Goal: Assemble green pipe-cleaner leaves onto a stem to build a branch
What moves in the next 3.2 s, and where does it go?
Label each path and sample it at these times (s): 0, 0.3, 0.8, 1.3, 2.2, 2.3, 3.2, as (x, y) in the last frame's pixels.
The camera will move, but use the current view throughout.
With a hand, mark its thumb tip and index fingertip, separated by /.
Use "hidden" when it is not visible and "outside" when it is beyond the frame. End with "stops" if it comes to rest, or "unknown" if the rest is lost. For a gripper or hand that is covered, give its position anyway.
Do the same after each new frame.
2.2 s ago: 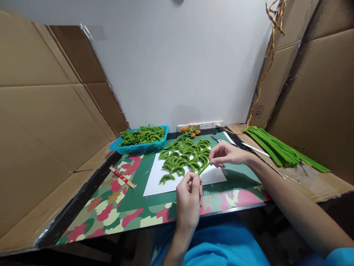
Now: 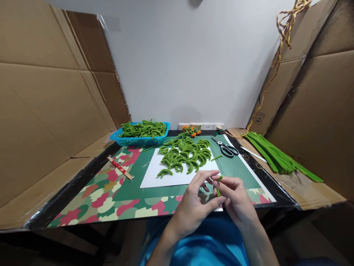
short green pipe-cleaner piece: (218, 186) (215, 182) (208, 183) (205, 182) (202, 179) (202, 178) (206, 178)
left hand: (225, 197)/(221, 173) (221, 191)/(219, 180) (213, 184)/(211, 183) (212, 181)/(209, 182) (209, 175)/(205, 180) (208, 175)/(205, 180) (206, 173)/(205, 176)
right hand: (214, 182)/(213, 184) (211, 183)/(212, 187) (208, 186)/(206, 201) (210, 182)/(214, 202) (209, 179)/(210, 195) (209, 179)/(210, 195) (209, 177)/(208, 171)

